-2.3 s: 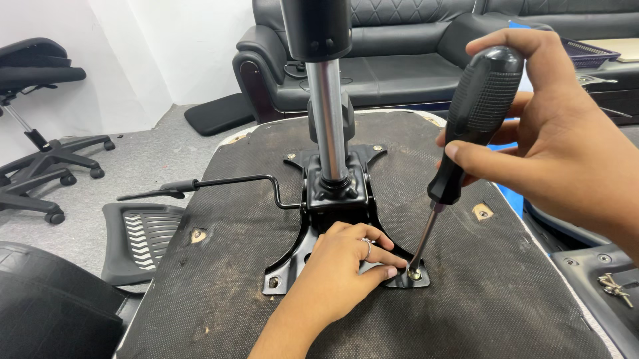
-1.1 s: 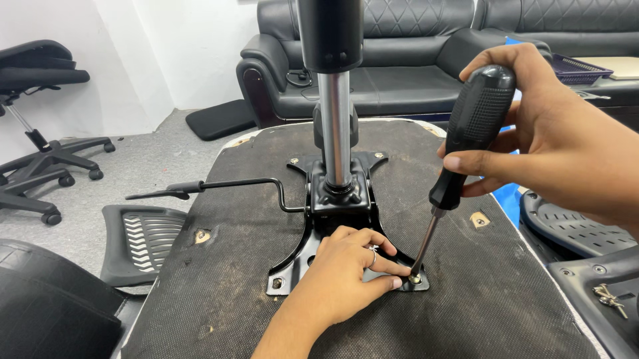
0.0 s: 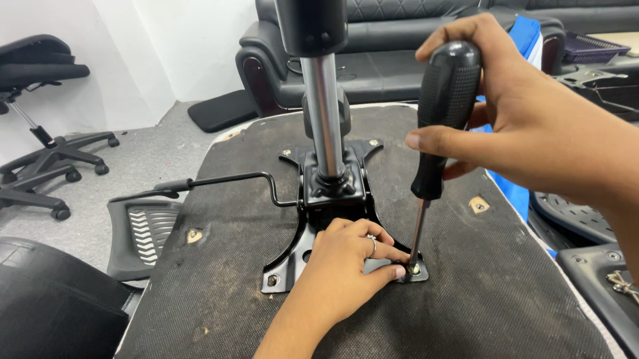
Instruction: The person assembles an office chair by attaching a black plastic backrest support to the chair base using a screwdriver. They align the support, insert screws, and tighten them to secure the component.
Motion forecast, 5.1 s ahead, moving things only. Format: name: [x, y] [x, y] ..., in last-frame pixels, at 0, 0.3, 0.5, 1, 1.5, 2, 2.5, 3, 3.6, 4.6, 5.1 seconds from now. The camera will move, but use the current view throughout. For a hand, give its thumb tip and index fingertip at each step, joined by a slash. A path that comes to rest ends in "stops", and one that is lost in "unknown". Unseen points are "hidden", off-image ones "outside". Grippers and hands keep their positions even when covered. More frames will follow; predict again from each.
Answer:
black-handled screwdriver: [434, 153] [433, 147] [431, 151] [430, 156] [430, 155] [423, 144] [408, 151] [409, 148] [422, 159] [417, 154] [407, 157]
left hand: [401, 274]/[404, 262] [401, 266]/[397, 258] [397, 265]/[400, 254] [387, 256]/[400, 253] [394, 266]/[400, 258] [397, 269]/[397, 259] [397, 269]/[397, 257] [396, 266]/[392, 254] [397, 269]/[389, 258] [403, 261]/[398, 255] [386, 260]/[392, 253]
right hand: [409, 142]/[424, 57] [414, 132]/[440, 43] [415, 130]/[428, 105] [419, 133]/[427, 100] [436, 138]/[429, 87] [425, 139]/[438, 23] [395, 149]/[395, 54] [395, 141]/[395, 59] [401, 155]/[410, 69] [395, 161]/[394, 76] [375, 155]/[388, 70]

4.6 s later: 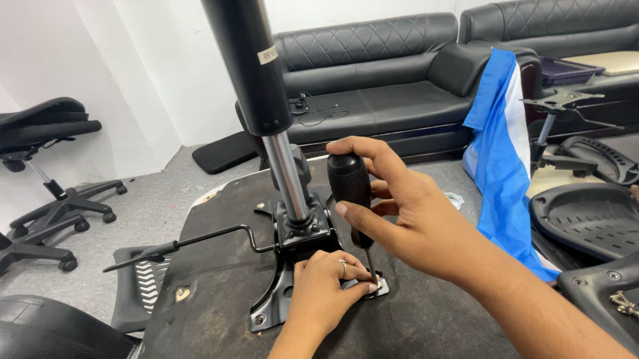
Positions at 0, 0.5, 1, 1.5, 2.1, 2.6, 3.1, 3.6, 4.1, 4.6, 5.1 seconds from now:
left hand: [375, 290]/[371, 284] [360, 289]/[366, 282] [360, 297]/[366, 289] [360, 296]/[366, 286] [357, 294]/[366, 291] [352, 286]/[367, 287] [352, 291]/[366, 288] [341, 284]/[364, 289] [343, 287]/[365, 289] [355, 297]/[367, 300] [351, 290]/[368, 289]
right hand: [340, 213]/[334, 149] [326, 208]/[331, 143] [338, 199]/[354, 133] [347, 198]/[342, 133] [350, 185]/[338, 134] [349, 178]/[344, 138] [352, 172]/[347, 136] [370, 161]/[350, 125] [349, 168]/[355, 132] [342, 169]/[350, 129] [342, 172]/[353, 130]

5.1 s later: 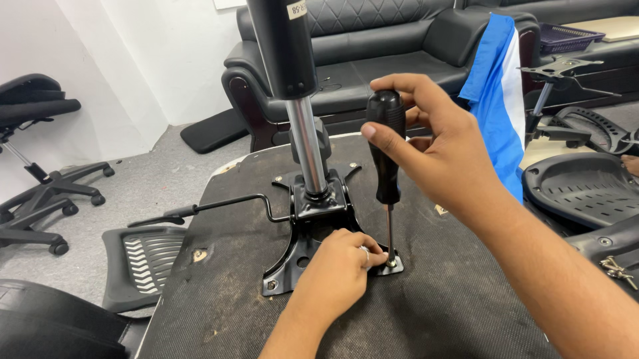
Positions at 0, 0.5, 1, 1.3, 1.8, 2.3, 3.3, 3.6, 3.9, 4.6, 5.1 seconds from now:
black-handled screwdriver: [387, 167] [390, 163] [383, 161] [385, 163] [370, 165] [344, 176] [349, 173] [362, 165] [368, 159] stops
left hand: [369, 259]/[385, 258] [358, 251]/[384, 246] [363, 253]/[384, 252] [359, 257]/[383, 253] [360, 256]/[382, 253] [369, 251]/[383, 247] [385, 258]/[381, 250] [387, 256]/[382, 249] [392, 252]/[384, 245] stops
right hand: [367, 133]/[376, 88] [368, 127]/[381, 82] [371, 127]/[367, 81] [357, 137]/[371, 85] [353, 136]/[351, 83] [325, 150]/[308, 105] [337, 152]/[317, 107] [346, 150]/[336, 98] [363, 136]/[344, 94] [368, 121]/[342, 91] [364, 126]/[337, 96]

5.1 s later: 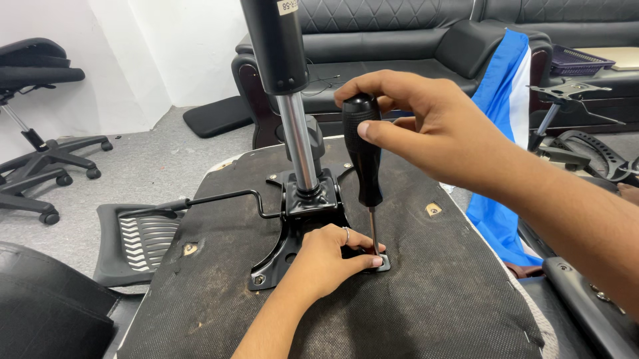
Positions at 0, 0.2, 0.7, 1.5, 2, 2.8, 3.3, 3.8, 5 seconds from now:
black-handled screwdriver: [366, 166] [364, 167] [359, 167] [354, 172] [353, 172] [363, 165] [363, 166] [362, 167] [353, 174]
left hand: [381, 263]/[379, 248] [374, 256]/[380, 247] [366, 252]/[376, 246] [377, 259]/[379, 247] [375, 263]/[373, 250] [377, 262]/[373, 247] [377, 264]/[372, 250] stops
right hand: [366, 130]/[341, 97] [361, 136]/[336, 101] [364, 129]/[336, 89] [355, 136]/[325, 102] [335, 156]/[323, 110] [340, 147]/[339, 92] [347, 147]/[341, 92] [351, 145]/[337, 92] [353, 148]/[328, 105]

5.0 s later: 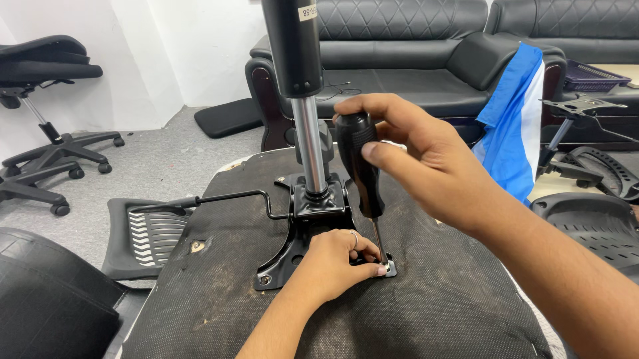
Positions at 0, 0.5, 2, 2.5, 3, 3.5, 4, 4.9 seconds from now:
black-handled screwdriver: [364, 178] [366, 174] [385, 175] [377, 177] [384, 174] [372, 179] [374, 176] [378, 174]
left hand: [384, 272]/[377, 258] [384, 272]/[380, 256] [384, 272]/[376, 258] [374, 250]/[366, 254] [378, 256]/[363, 259] [377, 265]/[377, 257] [381, 264]/[379, 255] [385, 269]/[378, 258]
right hand: [365, 153]/[343, 110] [368, 145]/[343, 106] [371, 146]/[368, 111] [383, 143]/[357, 112] [374, 138]/[366, 106] [360, 149]/[354, 111] [372, 144]/[356, 109] [357, 148]/[361, 103]

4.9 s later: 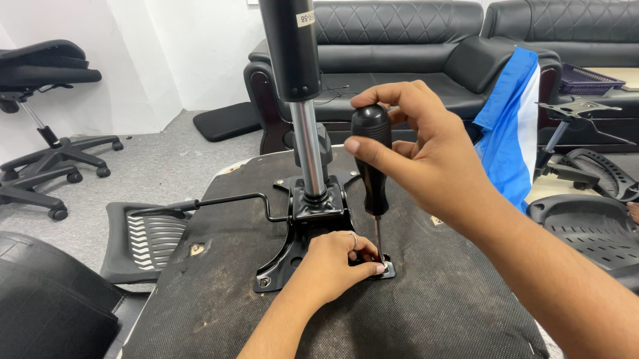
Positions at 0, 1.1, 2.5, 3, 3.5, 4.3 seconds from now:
right hand: [352, 150]/[355, 106] [354, 161]/[351, 107] [352, 153]/[359, 106] [350, 165]/[342, 116] [364, 148]/[343, 102] [371, 147]/[357, 96]

